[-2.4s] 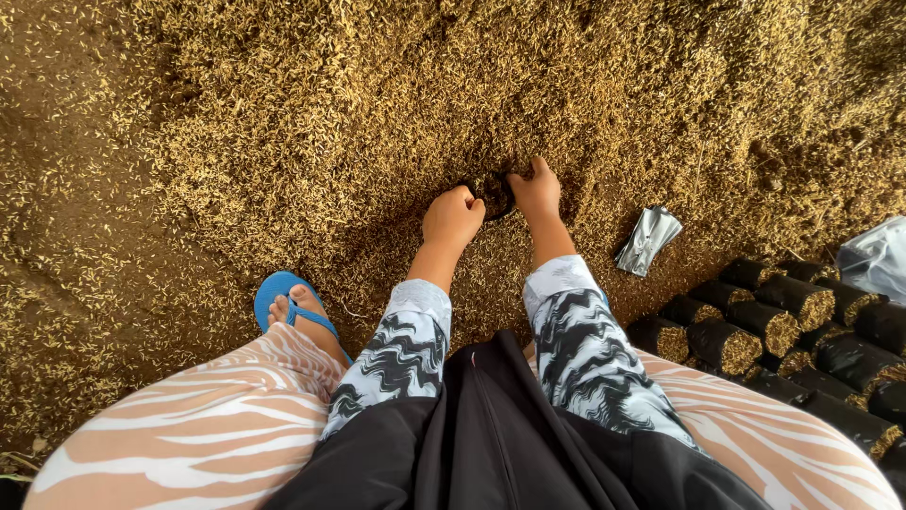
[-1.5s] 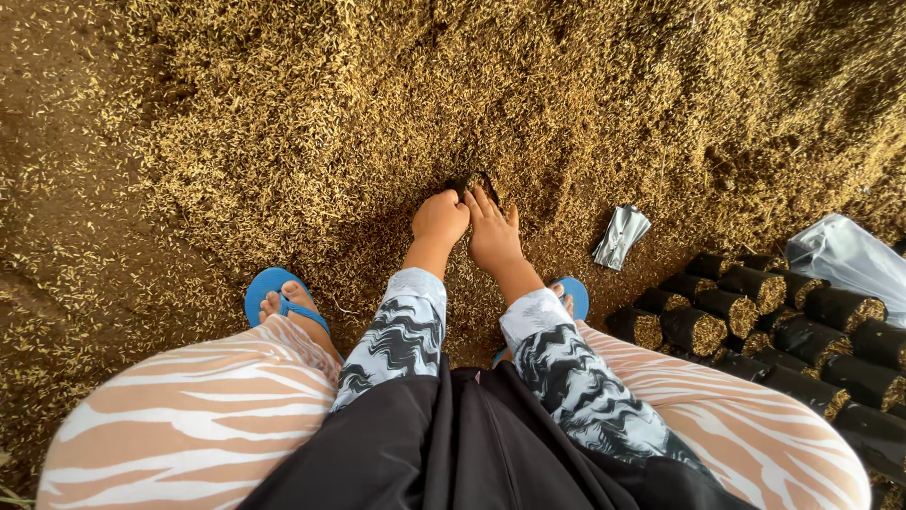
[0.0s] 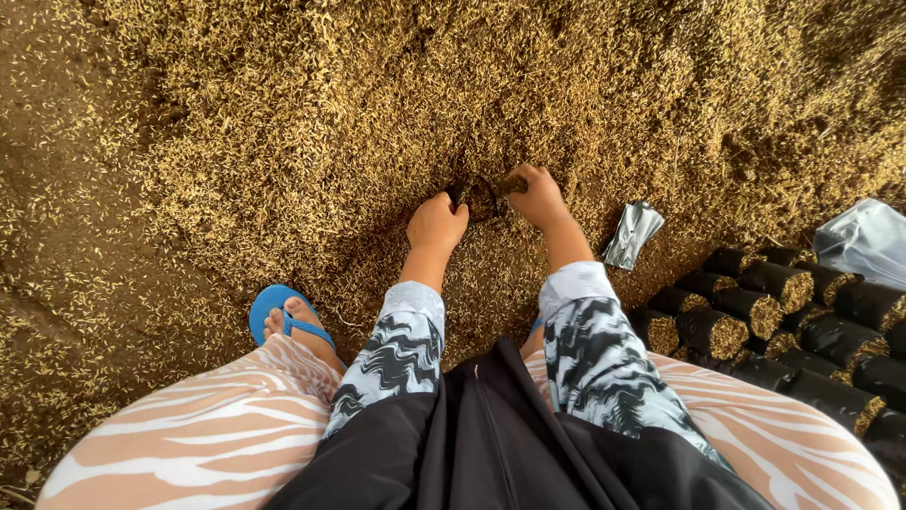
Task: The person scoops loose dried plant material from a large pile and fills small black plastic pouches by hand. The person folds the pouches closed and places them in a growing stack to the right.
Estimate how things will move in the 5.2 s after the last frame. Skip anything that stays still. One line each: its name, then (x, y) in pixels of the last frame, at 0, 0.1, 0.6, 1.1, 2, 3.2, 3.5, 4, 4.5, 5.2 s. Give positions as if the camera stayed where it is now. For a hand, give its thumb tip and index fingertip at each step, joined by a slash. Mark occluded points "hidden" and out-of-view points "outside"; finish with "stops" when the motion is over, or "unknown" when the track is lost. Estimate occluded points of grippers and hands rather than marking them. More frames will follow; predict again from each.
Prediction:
left hand: (465, 207)/(451, 214) (464, 207)/(452, 213) (455, 203)/(451, 207) (457, 210)/(450, 212) (461, 200)/(454, 189) (455, 217)/(453, 217) (452, 210)/(447, 215) (462, 201)/(446, 209) (466, 186)/(461, 188) (449, 204)/(440, 207)
right hand: (515, 201)/(511, 180) (509, 201)/(505, 182) (487, 218)/(472, 184) (486, 221)/(472, 204) (481, 209)/(490, 192) (486, 195)/(484, 179) (473, 232)/(462, 194) (489, 219)/(484, 185) (504, 218)/(512, 198) (455, 234)/(461, 169)

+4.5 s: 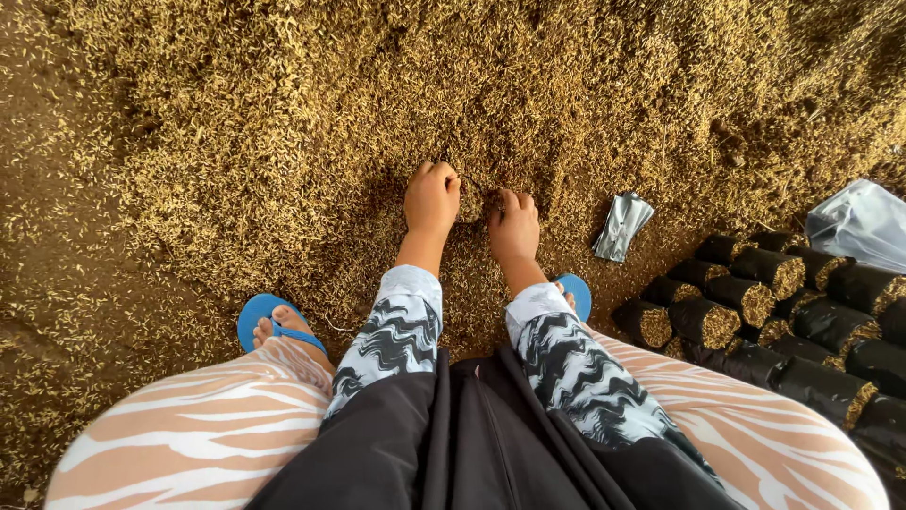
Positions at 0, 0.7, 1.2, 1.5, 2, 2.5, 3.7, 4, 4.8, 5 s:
black plastic pouch: (474, 203) (455, 201) (486, 193) (691, 170) outside (855, 303) (808, 279) stops
black plastic pouch: hidden hidden hidden hidden hidden hidden (624, 221) (568, 207) (521, 203) (522, 206)
left hand: (456, 181)/(451, 184) (441, 201)/(432, 203) (463, 163)/(449, 175) (593, 177)/(576, 172) (683, 283)/(674, 268) (652, 270)/(642, 260) (567, 244)/(560, 240) (558, 230)/(551, 222) (512, 204)/(507, 197) (505, 191)/(507, 201)
right hand: (497, 211)/(504, 191) (448, 230)/(450, 165) (470, 217)/(478, 160) (628, 190)/(653, 121) (855, 307)/(901, 254) (795, 320)/(831, 280) (611, 224)/(616, 226) (566, 218)/(575, 220) (531, 204)/(538, 204) (533, 207)/(543, 202)

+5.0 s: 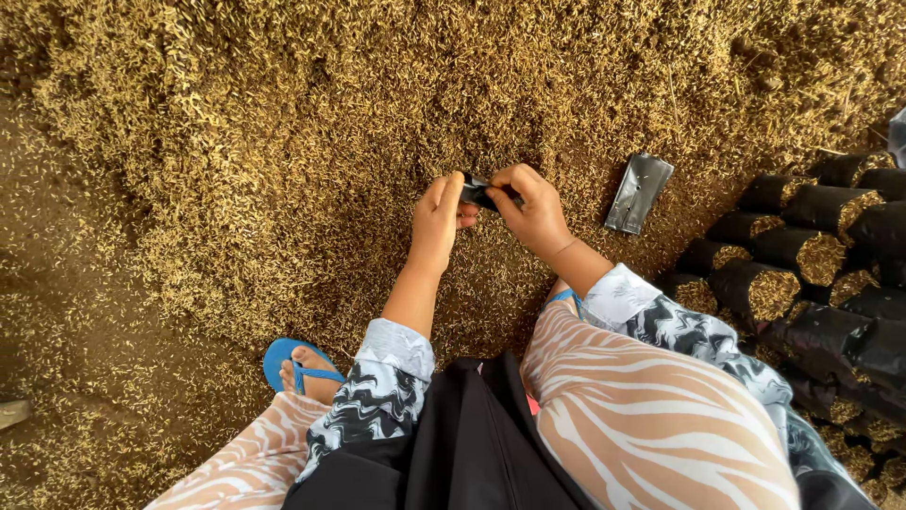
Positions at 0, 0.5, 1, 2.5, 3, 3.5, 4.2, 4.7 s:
left hand: (461, 181)/(470, 190) (458, 185)/(460, 195) (463, 183)/(457, 190) (436, 183)/(437, 181) (441, 184)/(438, 180) (461, 186)/(459, 179) (456, 176)/(453, 191) (436, 178)/(433, 183)
right hand: (490, 192)/(498, 185) (493, 200)/(498, 191) (487, 196)/(500, 169) (518, 168)/(520, 160) (496, 182)/(495, 178) (501, 179)/(485, 191) (482, 224)/(480, 206) (467, 244)/(469, 210)

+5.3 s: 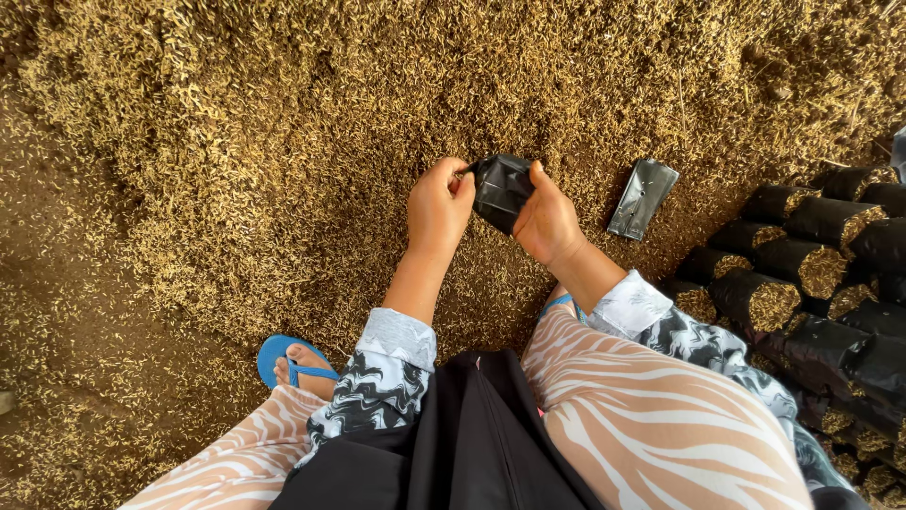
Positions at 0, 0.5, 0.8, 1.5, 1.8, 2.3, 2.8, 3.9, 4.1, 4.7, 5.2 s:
black plastic pouch: (501, 190) (500, 199) (499, 186) (440, 176) (442, 179) (475, 201) (479, 195) (476, 199) (475, 193) (485, 204) (482, 199)
left hand: (469, 177)/(463, 172) (466, 180)/(462, 179) (503, 201)/(479, 180) (414, 159)/(406, 167) (417, 169)/(410, 173) (452, 193)/(446, 196) (455, 187)/(449, 191) (456, 190)/(451, 187) (452, 191)/(449, 182) (468, 184)/(465, 183) (469, 183)/(462, 176)
right hand: (539, 161)/(505, 163) (522, 172)/(500, 174) (540, 149)/(481, 170) (465, 272)/(443, 243) (472, 249)/(454, 214) (505, 165)/(536, 108) (516, 147)/(516, 132) (494, 195)/(500, 182) (515, 192)/(508, 180) (680, 120)/(687, 104) (569, 120)/(577, 105)

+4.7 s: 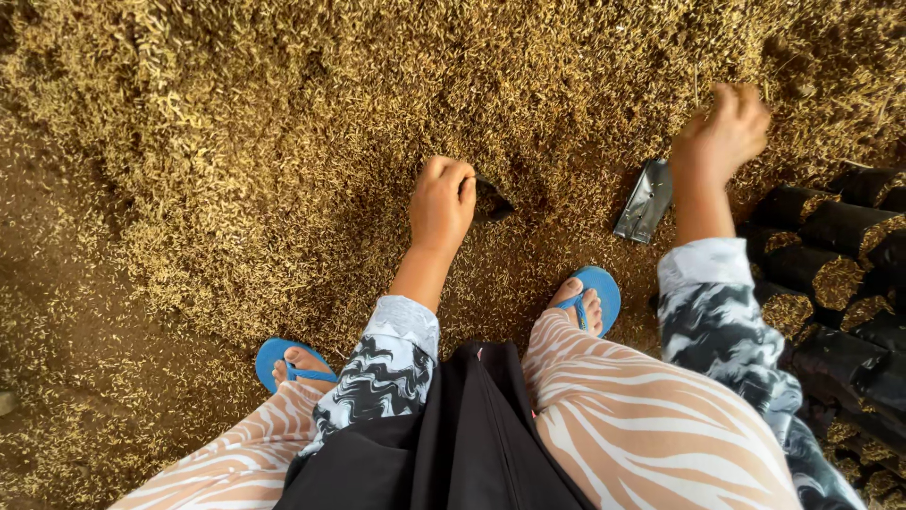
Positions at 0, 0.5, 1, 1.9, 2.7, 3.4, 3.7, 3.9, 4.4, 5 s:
left hand: (473, 179)/(470, 178) (473, 178)/(466, 171) (468, 194)/(445, 211) (483, 212)/(480, 231) (468, 191)/(456, 193) (460, 193)/(449, 203) (460, 194)/(451, 204) (459, 195)/(449, 205) (465, 206)/(452, 208) (484, 222)/(476, 222)
right hand: (701, 110)/(709, 92) (581, 110)/(590, 94) (694, 104)/(701, 93) (500, 155)/(498, 119) (498, 181)/(488, 178) (528, 167)/(533, 152) (510, 197)/(504, 146) (504, 193)/(483, 158) (511, 180)/(507, 170) (495, 242)/(484, 214)

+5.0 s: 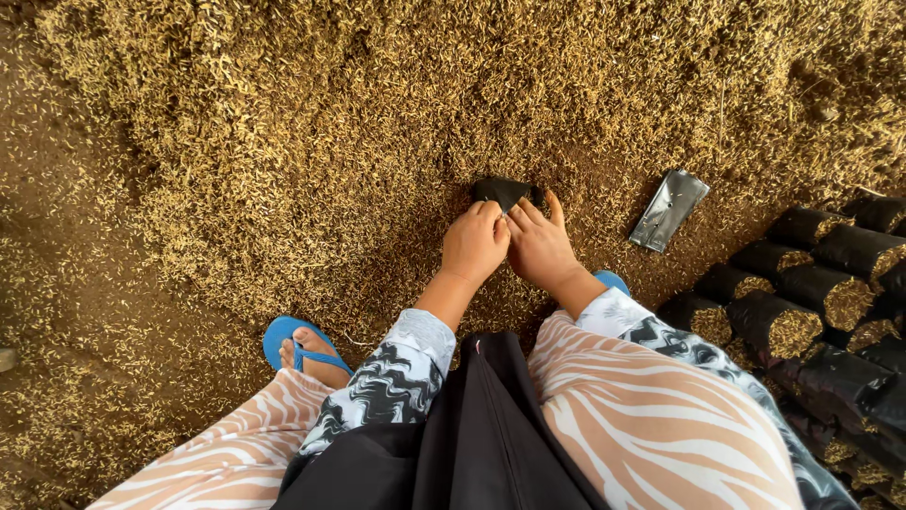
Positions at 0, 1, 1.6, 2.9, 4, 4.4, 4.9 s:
left hand: (502, 220)/(495, 220) (488, 191)/(478, 186) (494, 185)/(487, 169) (489, 185)/(468, 190) (496, 200)/(471, 211) (496, 205)/(476, 221) (490, 208)/(478, 221)
right hand: (511, 241)/(502, 213) (512, 215)/(524, 203) (516, 219)/(513, 203) (549, 216)/(564, 181) (536, 172)/(528, 149) (528, 162)/(527, 147) (516, 186)/(528, 172)

